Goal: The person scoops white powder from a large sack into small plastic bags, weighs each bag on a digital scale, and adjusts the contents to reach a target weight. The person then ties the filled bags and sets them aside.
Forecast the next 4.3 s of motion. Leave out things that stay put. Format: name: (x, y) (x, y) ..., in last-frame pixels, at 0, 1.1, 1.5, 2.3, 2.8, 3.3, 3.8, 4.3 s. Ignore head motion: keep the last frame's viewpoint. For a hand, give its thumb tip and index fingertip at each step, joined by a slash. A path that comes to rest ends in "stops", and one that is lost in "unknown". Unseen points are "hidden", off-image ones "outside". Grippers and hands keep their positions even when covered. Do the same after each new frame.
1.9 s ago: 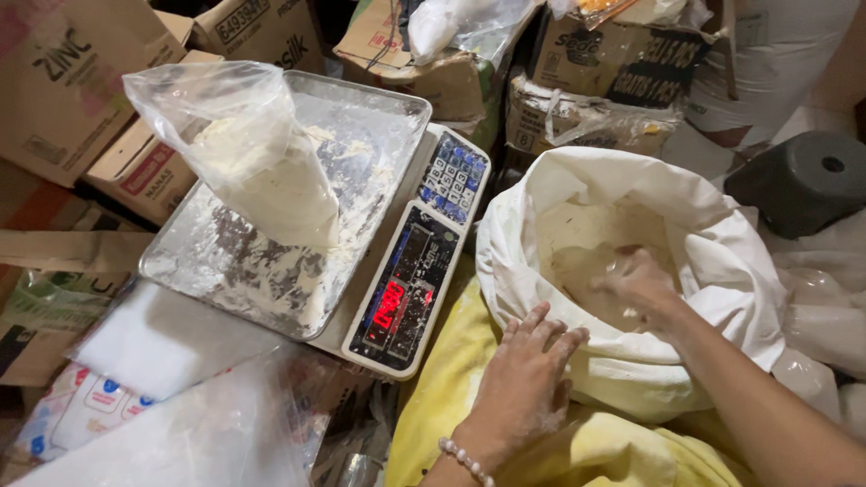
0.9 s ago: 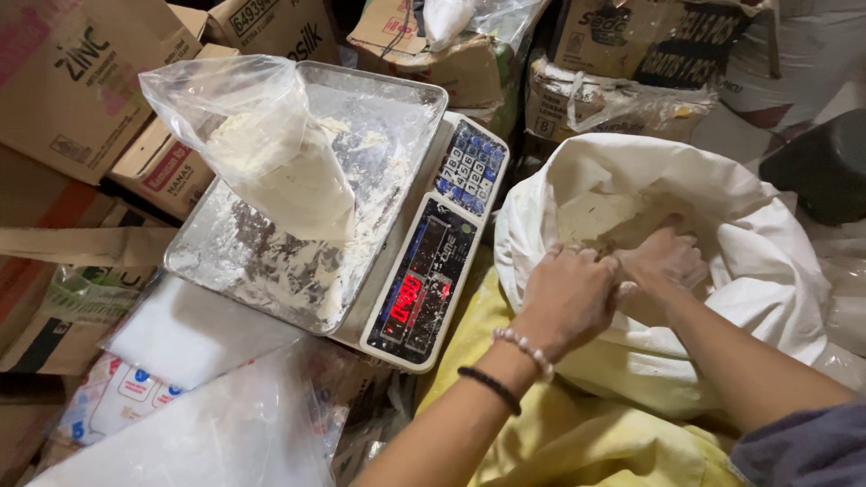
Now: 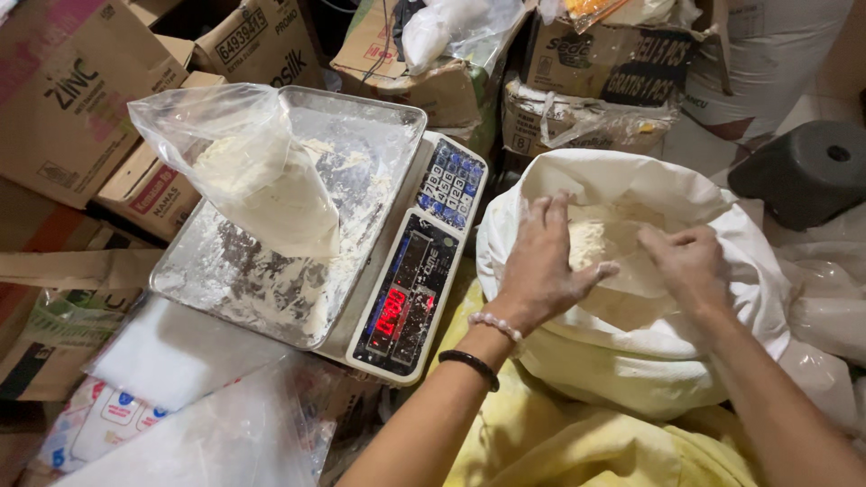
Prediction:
clear plastic scoop: (612, 250) (545, 150) (452, 99) hidden hidden (209, 75) (214, 71) (203, 72)
left hand: (617, 271)/(560, 191) (512, 158)/(442, 113) (334, 120)/(322, 105) (171, 163)/(176, 159) (150, 167)/(136, 147) (138, 184)/(150, 174) (141, 186)/(170, 172) (131, 189)/(165, 172)
right hand: (642, 237)/(670, 246) (597, 117)/(614, 130) (495, 58)/(511, 55) unknown

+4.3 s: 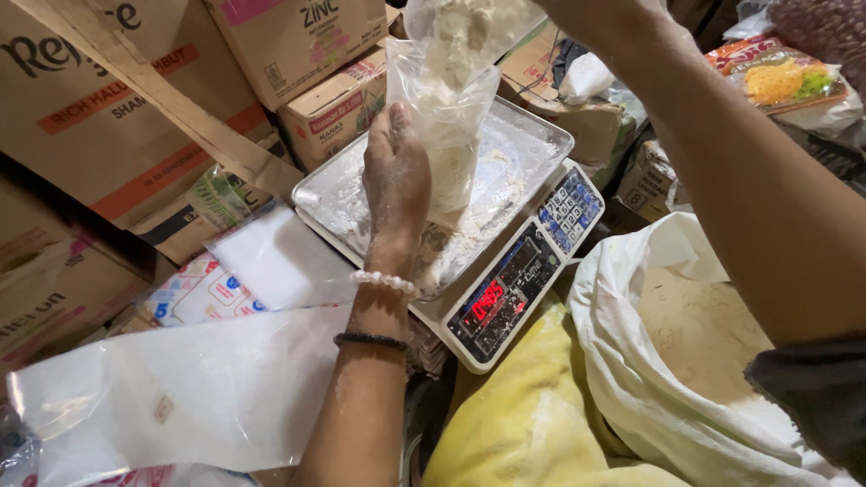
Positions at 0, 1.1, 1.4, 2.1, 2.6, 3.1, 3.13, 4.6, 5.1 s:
clear plastic scoop: (474, 30) (497, 32) (508, 2) outside (504, 26) (468, 48) (467, 49) outside (500, 34)
left hand: (395, 103)/(405, 100) (397, 111)/(395, 109) (387, 113)/(389, 114) (358, 104)/(364, 105) (384, 104)/(392, 108) (401, 78)/(398, 80) (404, 77)/(401, 79) (329, 85)/(352, 93) (362, 76)/(392, 93)
right hand: outside (538, 1)/outside outside outside outside (478, 31)/outside (477, 33)/outside outside (526, 10)/outside

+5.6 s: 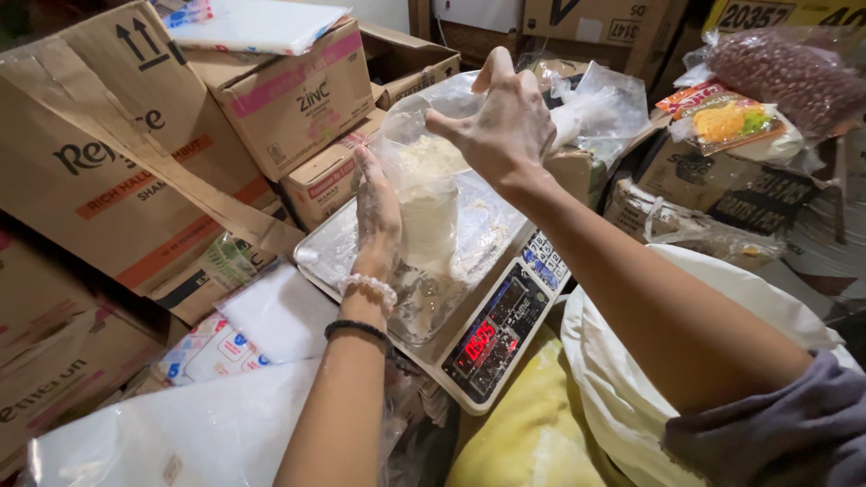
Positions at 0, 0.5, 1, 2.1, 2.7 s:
clear plastic scoop: (433, 129) (445, 135) (472, 119) (510, 105) (618, 145)
left hand: (361, 147)/(358, 142) (346, 152)/(364, 145) (322, 171)/(341, 172) (375, 126)/(392, 120) (538, 151)/(530, 145)
right hand: (433, 119)/(485, 89) (472, 105)/(512, 114) (501, 85)/(543, 95) (548, 71)/(592, 84) (679, 120)/(711, 140)

